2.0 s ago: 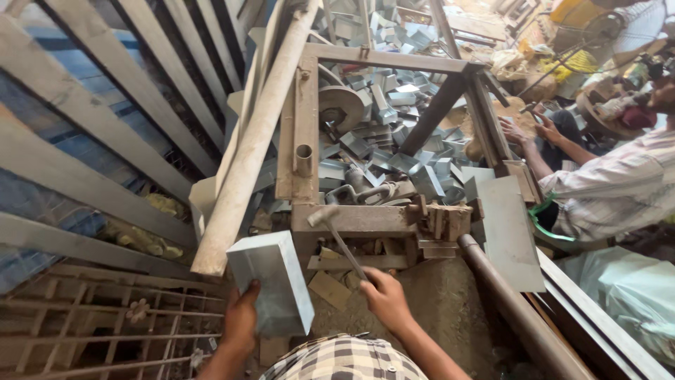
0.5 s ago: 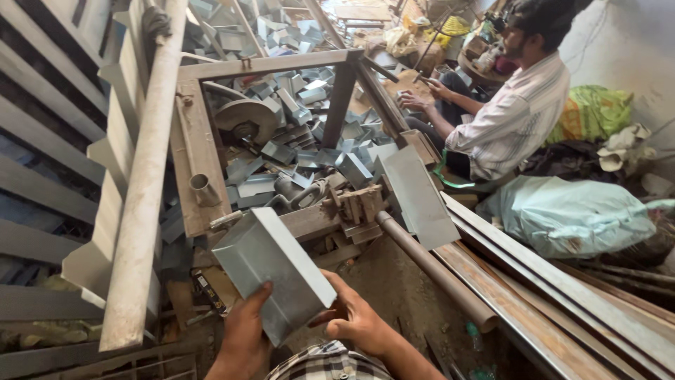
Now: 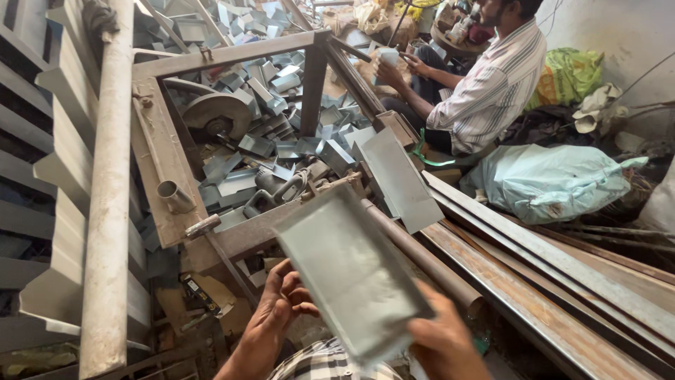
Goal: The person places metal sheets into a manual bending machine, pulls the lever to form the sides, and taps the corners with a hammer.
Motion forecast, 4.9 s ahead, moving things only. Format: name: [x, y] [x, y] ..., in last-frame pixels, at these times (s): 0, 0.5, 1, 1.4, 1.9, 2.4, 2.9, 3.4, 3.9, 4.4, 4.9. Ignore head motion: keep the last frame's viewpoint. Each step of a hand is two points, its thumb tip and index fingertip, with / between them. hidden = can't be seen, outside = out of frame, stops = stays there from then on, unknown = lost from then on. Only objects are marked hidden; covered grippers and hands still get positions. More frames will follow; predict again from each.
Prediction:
folded sheet-metal box: [353, 274] [478, 231] [545, 111] [453, 123] [421, 139] hidden hidden hidden hidden hidden hidden
flanged metal sheet: [401, 180] [401, 180] [401, 180] [401, 180] [401, 180] [401, 180] [401, 180] [401, 180] [407, 181] [401, 184] [432, 193]
bending machine pipe lever: [424, 256] [424, 256] [417, 238] [419, 222] [389, 229] [397, 226] [401, 228] [401, 238] [415, 254] stops
left hand: [279, 297]/[298, 257] [399, 295]/[400, 263] [452, 289]/[459, 263] [466, 243]/[457, 239] [426, 247]/[415, 248] [447, 246]/[433, 244] [457, 241]/[443, 241] [455, 257]/[445, 252] [436, 292]/[456, 264] [302, 316]/[301, 304] [291, 328]/[294, 317]
right hand: [413, 323]/[391, 283] [560, 273]/[516, 247] [601, 150]/[560, 140] [468, 121]/[450, 129] [441, 140]/[439, 141] [425, 159]/[423, 160] [425, 161]/[423, 161] [456, 133]/[455, 135] [413, 168]/[422, 151] [413, 183]/[415, 164] [450, 194]/[449, 168]

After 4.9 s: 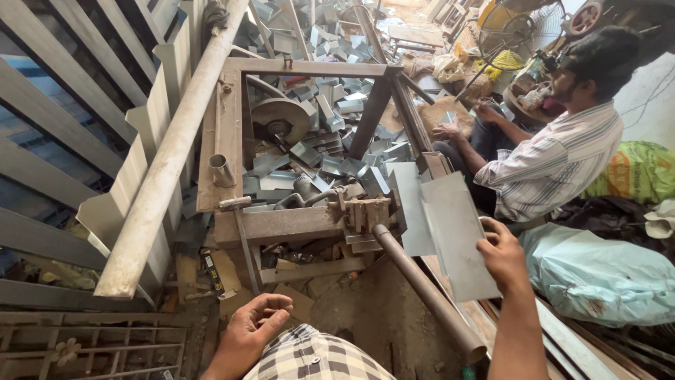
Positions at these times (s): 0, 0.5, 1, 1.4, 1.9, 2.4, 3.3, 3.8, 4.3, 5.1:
flanged metal sheet: [460, 236] [478, 320] [409, 362] [349, 307] [316, 269] [314, 257] [359, 288] [380, 284] [383, 283] [372, 271]
bending machine pipe lever: [427, 290] [427, 290] [427, 290] [427, 290] [427, 290] [439, 253] [380, 108] [383, 106] [384, 104] [404, 118]
left hand: [284, 313]/[290, 305] [301, 321]/[307, 313] [322, 347]/[332, 324] [325, 345]/[332, 313] [301, 260]/[307, 254] [298, 252]/[302, 247] [345, 281]/[343, 278] [365, 272]/[365, 268] [369, 274]/[365, 268] [354, 257]/[343, 247]
right hand: [479, 244]/[485, 218] [497, 346]/[509, 317] outside/[445, 356] [370, 337]/[380, 301] [360, 297]/[363, 274] [416, 238]/[424, 218] [362, 128]/[369, 123] [365, 128]/[375, 121] [367, 128]/[377, 122] [377, 152]/[386, 144]

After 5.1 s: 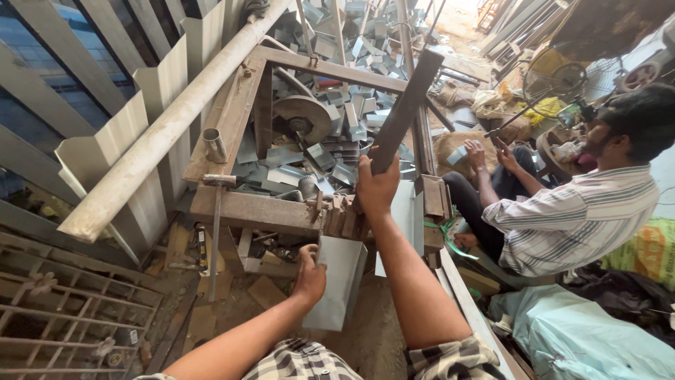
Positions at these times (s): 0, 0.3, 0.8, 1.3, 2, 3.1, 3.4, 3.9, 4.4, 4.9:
bending machine pipe lever: [397, 129] [400, 147] [393, 154] [387, 148] [389, 149] [389, 168] [394, 183] [403, 269] [367, 285] [365, 280]
left hand: [324, 262]/[316, 250] [315, 262]/[313, 242] [318, 258]/[318, 243] [319, 253]/[318, 244] [321, 252]/[319, 244] [442, 72]/[435, 53] [457, 120]/[459, 128] [428, 299]/[436, 279] [398, 345]/[413, 347] [405, 358]/[410, 343]
right hand: [363, 157]/[374, 151] [360, 171]/[372, 166] [409, 84]/[418, 82] [401, 68]/[408, 67] [403, 72]/[410, 72] [404, 109]/[406, 109] [407, 132]/[414, 125] [385, 264]/[388, 251] [395, 295]/[392, 278] [388, 290]/[382, 273]

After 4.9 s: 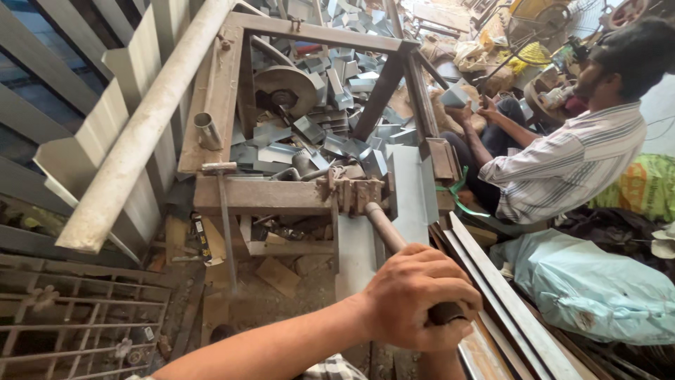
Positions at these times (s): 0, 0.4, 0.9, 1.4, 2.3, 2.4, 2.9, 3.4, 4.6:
flanged metal sheet: [356, 253] [356, 253] [356, 253] [360, 249] [365, 250] [367, 239] [370, 241] [369, 243] [367, 246]
bending machine pipe lever: [403, 253] [399, 246] [400, 251] [422, 241] [422, 129] [423, 121] [423, 115] [417, 108] [413, 106]
left hand: [465, 325]/[466, 310] [468, 317]/[470, 298] [457, 335]/[463, 309] [489, 302]/[452, 292] [499, 49]/[472, 109] [498, 34]/[473, 95] [487, 17]/[468, 80] outside/[457, 54] outside/[455, 48]
right hand: [427, 260]/[417, 244] [423, 245]/[417, 228] [431, 256]/[429, 237] [342, 313]/[357, 284] [364, 288]/[348, 267] [367, 283]/[352, 263] [368, 279]/[352, 261] [366, 278]/[354, 268] [357, 284]/[351, 273]

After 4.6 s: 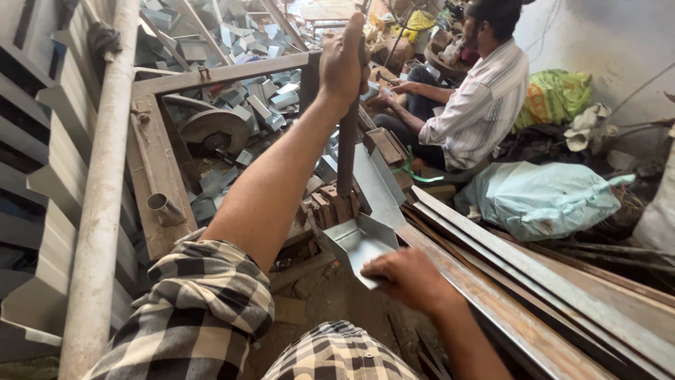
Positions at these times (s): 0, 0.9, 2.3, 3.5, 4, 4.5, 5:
flanged metal sheet: [362, 246] [351, 300] [166, 362] [192, 275] [259, 260] [294, 277] [342, 274]
bending machine pipe lever: [349, 116] [358, 124] [368, 259] [368, 259] [388, 217] [340, 110] [315, 98]
left hand: [354, 14]/[362, 57] [388, 45]/[386, 76] [190, 351]/[219, 313] [193, 295]/[210, 290] [253, 269]/[262, 271] [274, 288]/[269, 292] [325, 283]/[322, 285]
right hand: [368, 282]/[359, 275] [388, 305]/[376, 300] [221, 349]/[206, 366] [369, 300]/[396, 254] [399, 203]/[394, 199] [312, 115]/[324, 98] [303, 128]/[313, 115]

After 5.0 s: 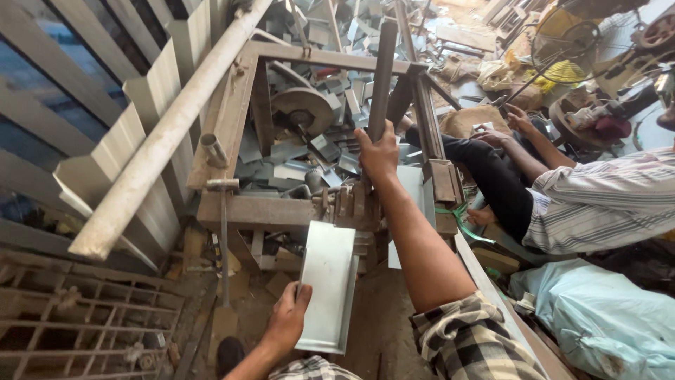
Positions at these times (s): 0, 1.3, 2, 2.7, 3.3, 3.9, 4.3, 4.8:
flanged metal sheet: [327, 287] [357, 271] [354, 272] [351, 262] [348, 267] [347, 273] stops
bending machine pipe lever: [379, 106] [393, 102] [390, 102] [395, 134] [392, 151] [397, 161] [403, 179] [425, 234]
left hand: [307, 286]/[307, 287] [337, 263]/[334, 257] [334, 259]/[336, 255] [331, 250]/[324, 242] [330, 252]/[327, 244] [349, 131]/[344, 118] [449, 98]/[455, 112] [441, 224]/[448, 217]
right hand: [357, 131]/[375, 122] [364, 139]/[377, 133] [363, 140]/[375, 134] [360, 163]/[374, 155] [431, 61]/[412, 70] [466, 67]/[409, 94] [478, 103]/[422, 93] [475, 207]/[429, 185]

